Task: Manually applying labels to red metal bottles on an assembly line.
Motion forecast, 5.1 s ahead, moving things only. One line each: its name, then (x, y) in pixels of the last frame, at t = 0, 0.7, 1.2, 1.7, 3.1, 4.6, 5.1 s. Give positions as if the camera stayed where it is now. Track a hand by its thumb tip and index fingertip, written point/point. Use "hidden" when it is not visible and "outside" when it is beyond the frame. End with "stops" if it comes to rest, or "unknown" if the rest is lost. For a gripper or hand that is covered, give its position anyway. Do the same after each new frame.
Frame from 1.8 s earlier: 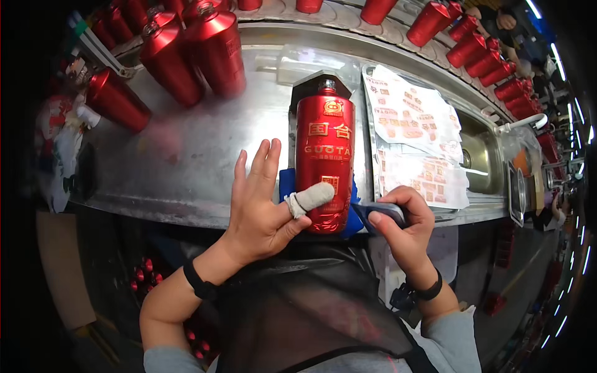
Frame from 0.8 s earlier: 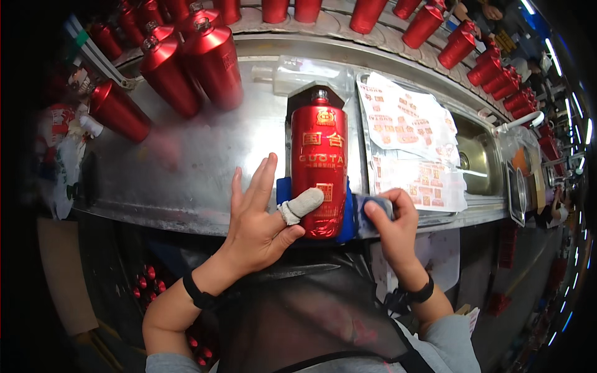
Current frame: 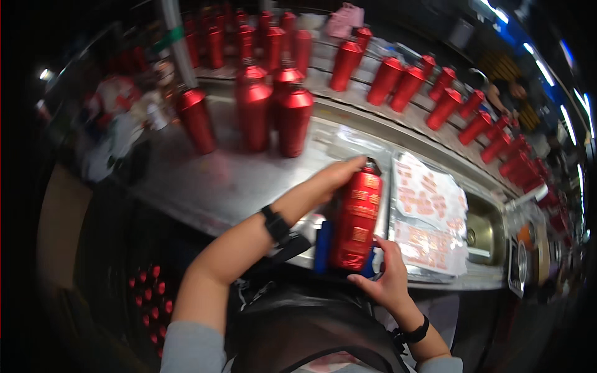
red bottle with gold lettering and square seal: (357, 217) (174, 294) (182, 340) (189, 333) hidden hidden hidden
red metal bottle: (196, 120) (196, 120) (196, 120) (196, 120) (262, 178) (351, 211) (344, 211)
small blue squeegee: (375, 260) hidden hidden hidden hidden (433, 191) (432, 176)
left hand: (368, 158)/(371, 176) (129, 253)/(133, 248) (175, 337)/(174, 343) (183, 330)/(187, 335) (226, 148)/(230, 133) (359, 203)/(341, 187) (355, 204)/(338, 187)
right hand: (359, 273)/(380, 237) (261, 296)/(217, 258) (261, 222)/(242, 190) (286, 226)/(272, 196) (331, 253)/(345, 194) (429, 172)/(433, 163) (426, 160)/(428, 159)

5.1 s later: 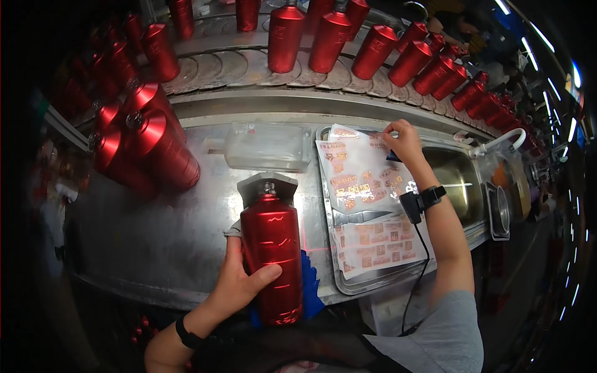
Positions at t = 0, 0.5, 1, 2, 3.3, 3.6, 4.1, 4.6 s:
red metal bottle: (273, 257) (268, 251) (258, 250) (263, 244) (258, 242) stops
small blue squeegee: (394, 157) (377, 231) (294, 205) hidden hidden hidden hidden hidden
gold lettering decal label: (377, 141) (308, 249) (258, 238) (258, 232) (253, 229) (255, 227) (253, 227) (251, 225)
left hand: (278, 266)/(259, 226) (259, 267)/(241, 208) (254, 248)/(232, 202) (245, 241)/(239, 205) (241, 240)/(235, 202) stops
right hand: (384, 137)/(387, 134) (340, 240)/(343, 232) (265, 211)/(272, 204) (255, 203)/(276, 186) (251, 196)/(272, 184) (269, 191)/(275, 185) (267, 216)/(278, 195) (253, 208)/(273, 189)

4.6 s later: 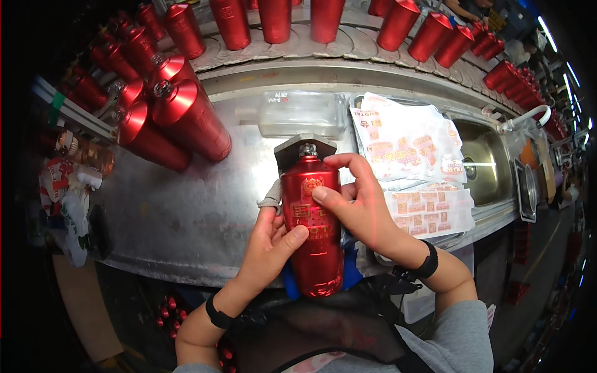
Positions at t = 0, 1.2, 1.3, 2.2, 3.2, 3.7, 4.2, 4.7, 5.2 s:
right hand: (318, 192)/(332, 170) (309, 191)/(329, 162) (304, 194)/(329, 158) (313, 184)/(326, 165) (313, 185)/(324, 168) (319, 195)/(324, 169) (322, 194)/(325, 171) (316, 189)/(325, 170) (329, 189)/(324, 166)

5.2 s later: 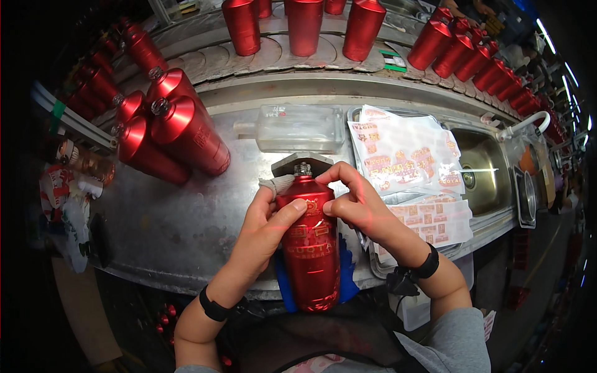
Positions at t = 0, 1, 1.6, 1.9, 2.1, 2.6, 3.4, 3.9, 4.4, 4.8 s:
left hand: (303, 200)/(298, 179) (305, 199)/(297, 176) (304, 204)/(297, 175) (306, 205)/(296, 174) (310, 209)/(297, 174) (310, 237)/(279, 186) (311, 246)/(281, 193) (317, 237)/(293, 200) (315, 255)/(286, 199) (310, 255)/(286, 199)
right hand: (326, 206)/(320, 183) (323, 199)/(321, 183) (316, 207)/(321, 182) (319, 217)/(323, 184) (322, 212)/(321, 184) (325, 232)/(329, 181) (325, 230)/(327, 182) (317, 226)/(326, 180) (314, 242)/(330, 180) (322, 249)/(330, 180)

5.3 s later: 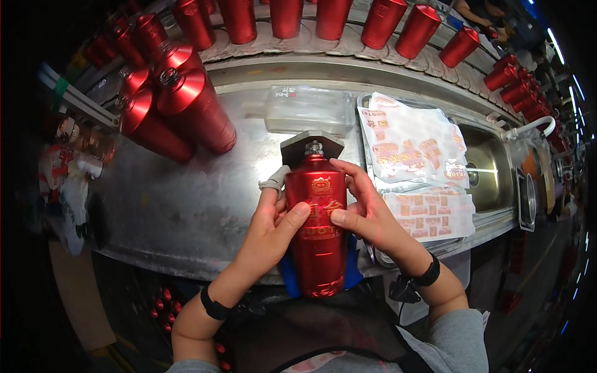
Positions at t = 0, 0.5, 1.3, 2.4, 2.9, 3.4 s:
left hand: (307, 204)/(288, 169) (313, 204)/(282, 162) (323, 215)/(286, 161) (319, 230)/(282, 174) stops
right hand: (334, 212)/(335, 163) (338, 205)/(336, 160) (332, 213)/(334, 162) (332, 224)/(342, 164) (329, 235)/(344, 166) (335, 220)/(341, 165)

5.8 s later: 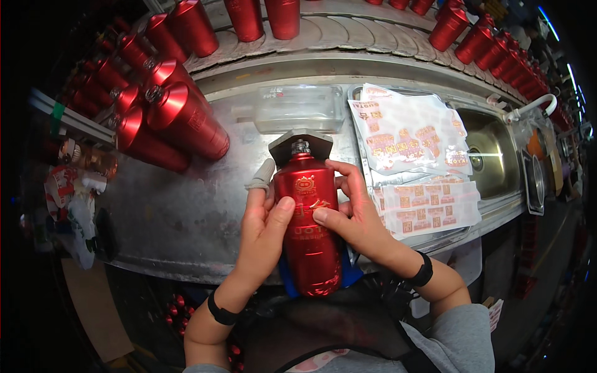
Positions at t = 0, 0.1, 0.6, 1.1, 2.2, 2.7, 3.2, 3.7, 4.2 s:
left hand: (292, 198)/(273, 162) (288, 201)/(271, 162) (288, 196)/(274, 160) (308, 207)/(276, 163) (296, 203)/(277, 168) (293, 200)/(275, 167) (306, 199)/(271, 161) (308, 192)/(274, 154) (296, 177)/(283, 156)
right hand: (317, 210)/(330, 162) (315, 208)/(330, 165) (316, 199)/(330, 162) (319, 206)/(331, 160) (316, 207)/(332, 160) (330, 192)/(327, 163) (325, 194)/(326, 162) (325, 191)/(325, 161) (312, 180)/(323, 164)

